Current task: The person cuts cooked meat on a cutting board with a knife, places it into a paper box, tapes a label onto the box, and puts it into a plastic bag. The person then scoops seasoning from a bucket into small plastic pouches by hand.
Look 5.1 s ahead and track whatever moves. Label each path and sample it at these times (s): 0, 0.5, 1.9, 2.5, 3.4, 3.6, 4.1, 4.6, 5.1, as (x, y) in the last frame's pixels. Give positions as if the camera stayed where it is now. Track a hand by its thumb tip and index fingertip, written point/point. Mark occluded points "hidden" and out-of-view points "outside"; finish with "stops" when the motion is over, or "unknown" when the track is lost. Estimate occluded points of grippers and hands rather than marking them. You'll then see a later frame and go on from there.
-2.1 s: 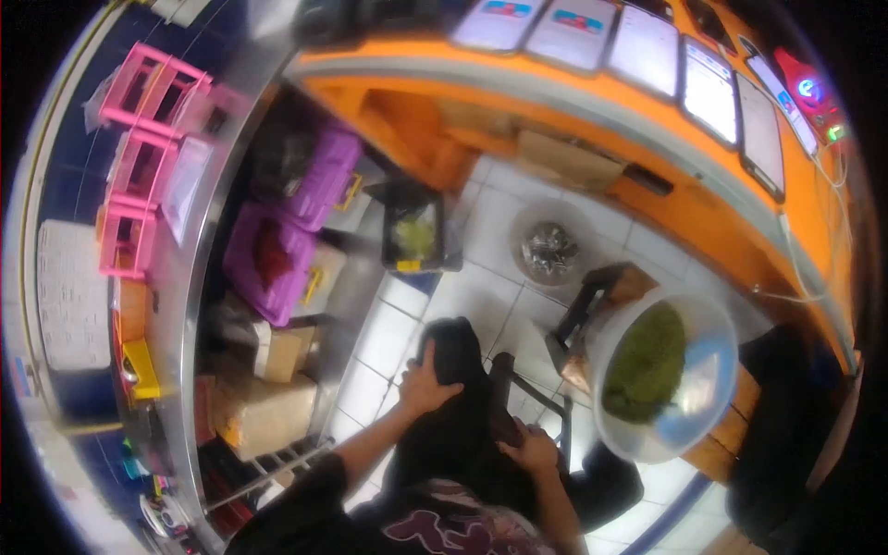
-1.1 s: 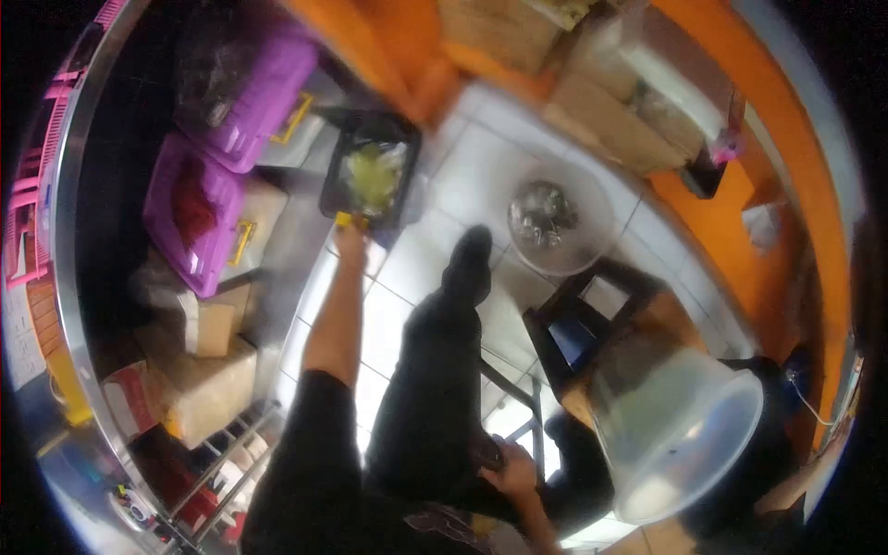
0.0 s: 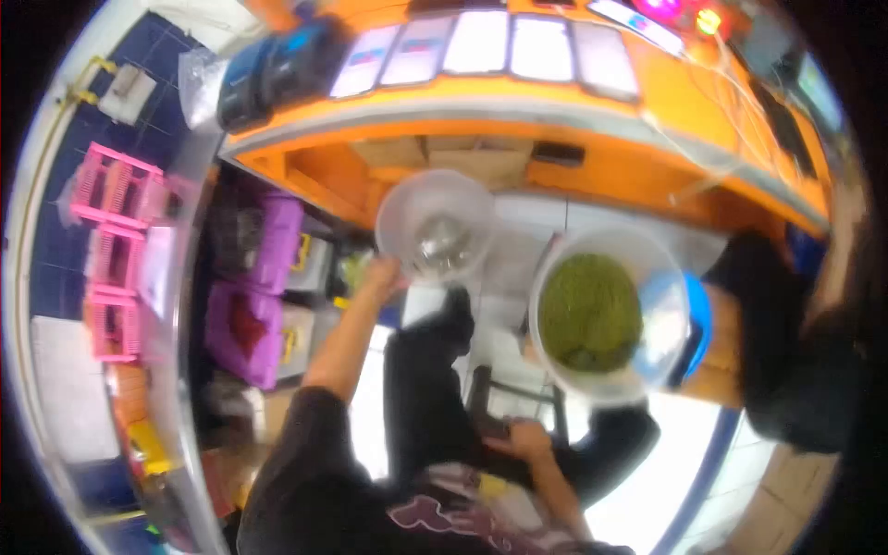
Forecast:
clear bucket holding filled pouches: (436, 228) (423, 248) (460, 265) (473, 263) (468, 275) stops
clear bucket of green seasoning: (608, 312) (608, 312) (608, 312) (608, 312) (568, 368) (540, 417) stops
small clear plastic pouch: hidden hidden hidden hidden hidden hidden hidden (658, 350) (552, 447)
left hand: (399, 262)/(400, 262) (387, 312)/(389, 307) (450, 313)/(449, 309) (472, 293)/(462, 301) (487, 362)/(498, 337) (465, 407)/(475, 382) (472, 416)/(473, 388) (435, 403)/(440, 378) (535, 456)/(553, 450)
right hand: (487, 443)/(508, 421) (490, 451)/(511, 432) (490, 450)/(513, 428) (490, 418)/(511, 406) (642, 447)/(643, 417) (582, 463)/(610, 435) (646, 385)/(649, 382) (647, 354)/(650, 356) (550, 479)/(557, 485)

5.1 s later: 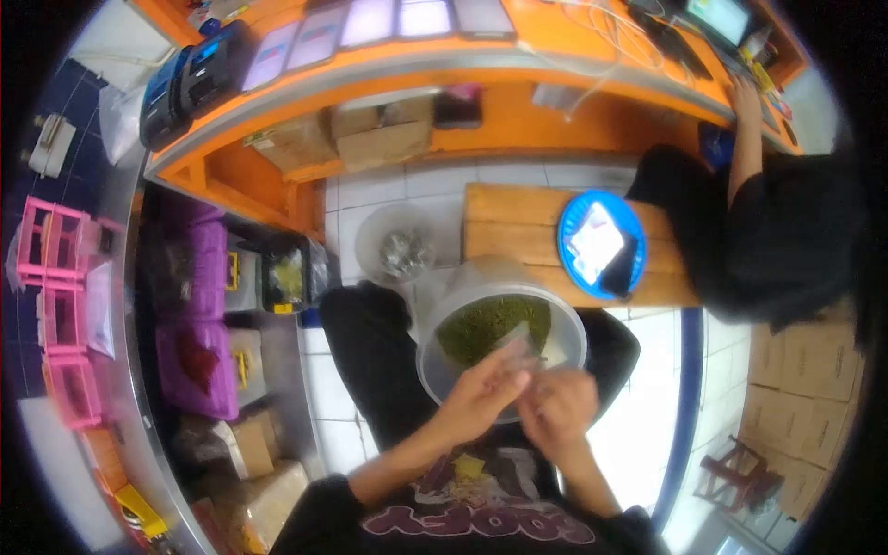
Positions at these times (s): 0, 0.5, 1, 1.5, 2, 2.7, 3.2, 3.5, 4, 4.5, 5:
dark metal spoon: (542, 360) (542, 360) (542, 360) (542, 360) (542, 360) (542, 360) (516, 354) (505, 365) (490, 361) (504, 373) (533, 363)
small clear plastic pouch: (519, 350) (484, 403) (496, 389) (493, 404) (483, 429) (507, 428) (408, 368) (402, 359) (406, 358) (425, 386) (452, 384)
left hand: (505, 362)/(521, 354) (490, 414)/(485, 401) (499, 399)/(484, 381) (489, 399)/(494, 402) (487, 412)/(477, 415) (505, 446)/(507, 400) (414, 389)/(414, 344) (398, 376)/(405, 336) (408, 378)/(413, 341) (432, 407)/(421, 357) (461, 403)/(450, 352)
right hand: (531, 386)/(539, 386) (491, 418)/(487, 388) (512, 394)/(523, 365) (499, 400)/(506, 379) (487, 452)/(487, 441) (524, 420)/(487, 418) (531, 364)/(531, 357) (521, 376)/(524, 376) (500, 365)/(507, 371) (536, 381)/(538, 386) (567, 372)/(565, 379)

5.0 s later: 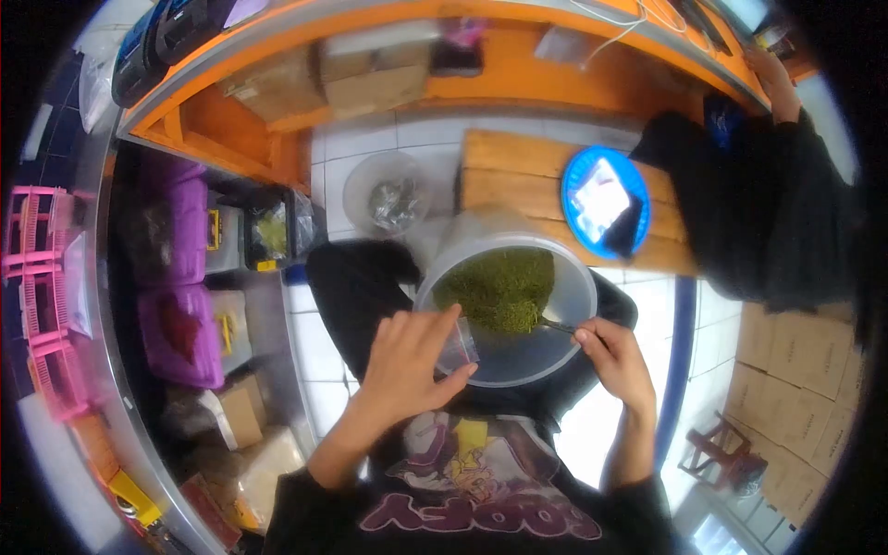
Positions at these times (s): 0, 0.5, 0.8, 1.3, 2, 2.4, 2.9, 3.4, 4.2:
dark metal spoon: (547, 323) (545, 326) (568, 320) hidden hidden hidden hidden hidden hidden
small clear plastic pouch: (457, 345) (508, 326) (489, 334) (514, 324) (519, 331) (531, 336) (476, 328) hidden hidden
small clear plastic pouch: hidden hidden hidden hidden hidden hidden hidden (603, 214) (590, 311)
left hand: (466, 367)/(455, 309) (515, 345)/(507, 289) (507, 351)/(485, 299) (516, 338)/(511, 289) (508, 324)/(502, 319) (520, 337)/(515, 328) (430, 312)/(428, 308) (367, 237)/(360, 223) (567, 293)/(574, 289)
right hand: (581, 335)/(578, 342) (575, 342)/(578, 334) (609, 352)/(613, 336) (521, 343)/(525, 326) (539, 343)/(538, 326) (534, 344)/(558, 288) (561, 346)/(600, 284) (593, 229)/(591, 226) (577, 353)/(595, 348)

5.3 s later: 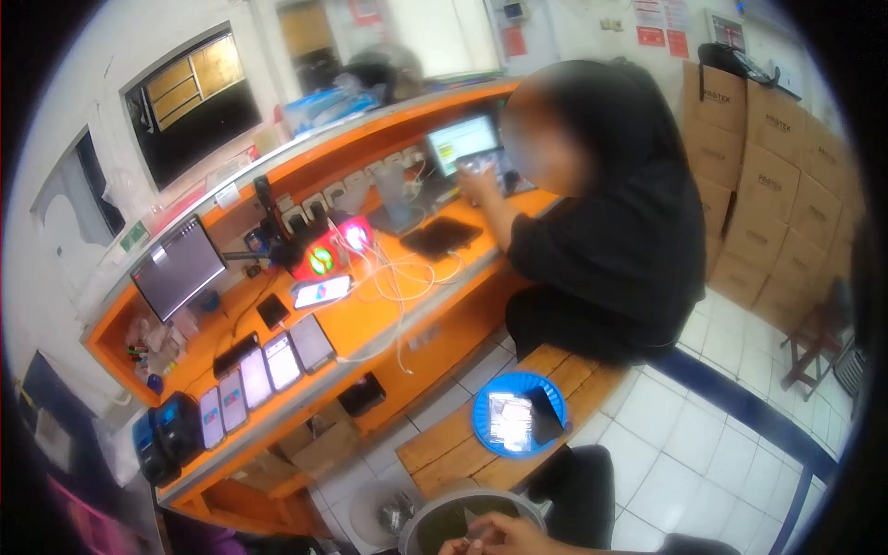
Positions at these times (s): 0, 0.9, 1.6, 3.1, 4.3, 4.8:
small clear plastic pouch: (475, 527) hidden outside outside outside outside
left hand: (476, 540)/(468, 539) (460, 554)/outside outside/(478, 542) outside/(366, 538) outside/(368, 549) outside/(375, 547)
right hand: (481, 544)/(475, 530) outside outside (499, 543)/(501, 539) outside/(508, 554) outside

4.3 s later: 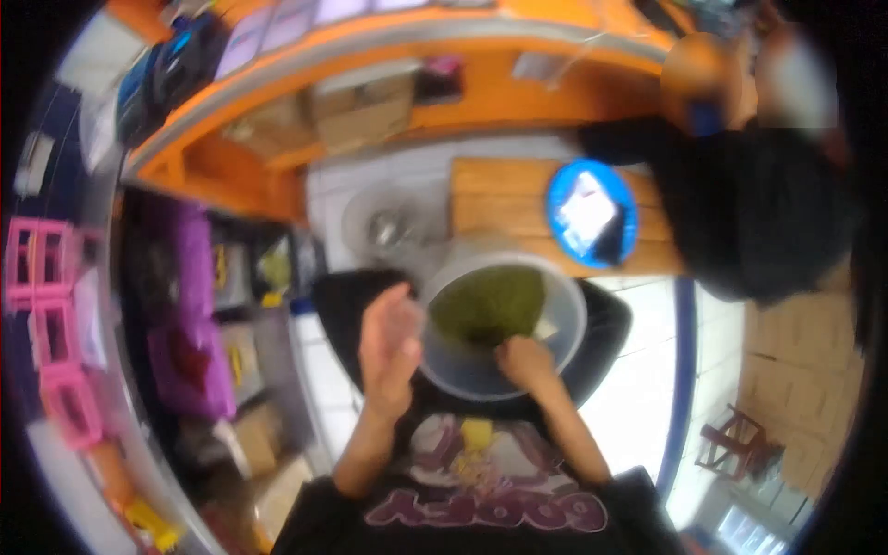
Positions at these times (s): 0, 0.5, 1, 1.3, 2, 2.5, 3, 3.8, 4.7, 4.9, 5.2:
dark metal spoon: hidden (475, 344) (517, 347) (535, 339) (596, 343) (562, 346) (535, 348) (559, 341) (550, 334) (551, 334) (593, 340)
small clear plastic pouch: (404, 325) (419, 323) (452, 351) (458, 352) (473, 344) (457, 336) (449, 323) (455, 354) (459, 350) (487, 346) (481, 341)
left hand: (413, 343)/(399, 287) (431, 346)/(415, 289) (460, 370)/(446, 316) (467, 372)/(457, 320) (487, 359)/(469, 317) (459, 343)/(444, 305) (460, 347)/(452, 295) (472, 371)/(464, 319) (468, 370)/(462, 316) (498, 367)/(497, 315) (506, 358)/(491, 320)
right hand: (495, 350)/(505, 358) (484, 347)/(486, 347) (541, 361)/(538, 358) (557, 353)/(553, 354) (612, 367)/(613, 351) (484, 348)/(487, 343) (564, 360)/(556, 358) (587, 352)/(580, 347) (582, 343)/(578, 347) (579, 350)/(575, 348) (612, 359)/(614, 340)

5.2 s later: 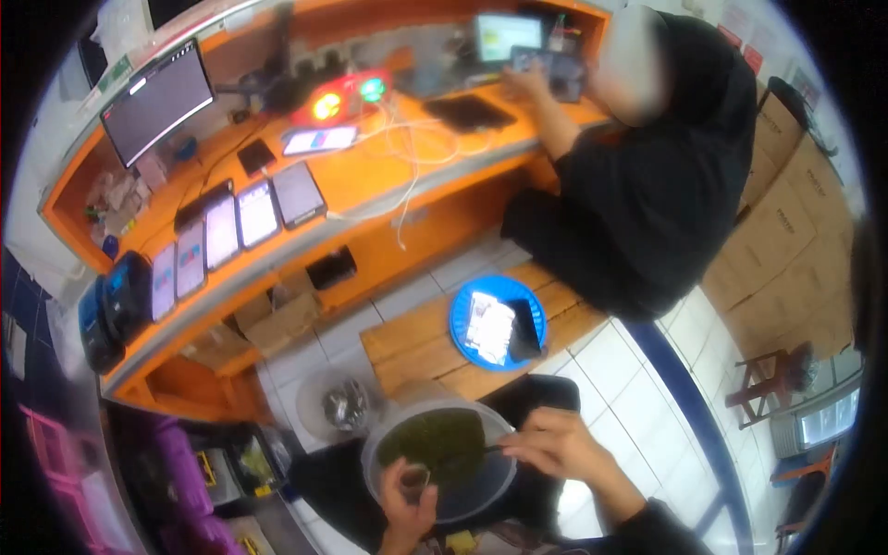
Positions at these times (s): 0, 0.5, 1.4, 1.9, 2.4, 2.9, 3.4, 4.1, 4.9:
small clear plastic pouch: (413, 480) (441, 480) (443, 476) (438, 484) (332, 457) hidden hidden hidden hidden
small clear plastic pouch: hidden hidden hidden hidden hidden hidden (495, 331) (443, 451) (446, 472)
left hand: (439, 485)/(414, 462) (455, 487)/(429, 460) (435, 474)/(434, 472) (437, 483)/(433, 474) (309, 453)/(315, 450) (320, 462)/(304, 455) (329, 472)/(310, 463) (421, 446)/(435, 438) (439, 472)/(431, 468)
right hand: (511, 455)/(504, 441) (453, 494)/(451, 478) (464, 482)/(458, 470) (456, 484)/(440, 437) (485, 446)/(496, 395) (491, 352)/(491, 349) (492, 345)/(492, 341) (443, 475)/(439, 465) (462, 466)/(451, 446)

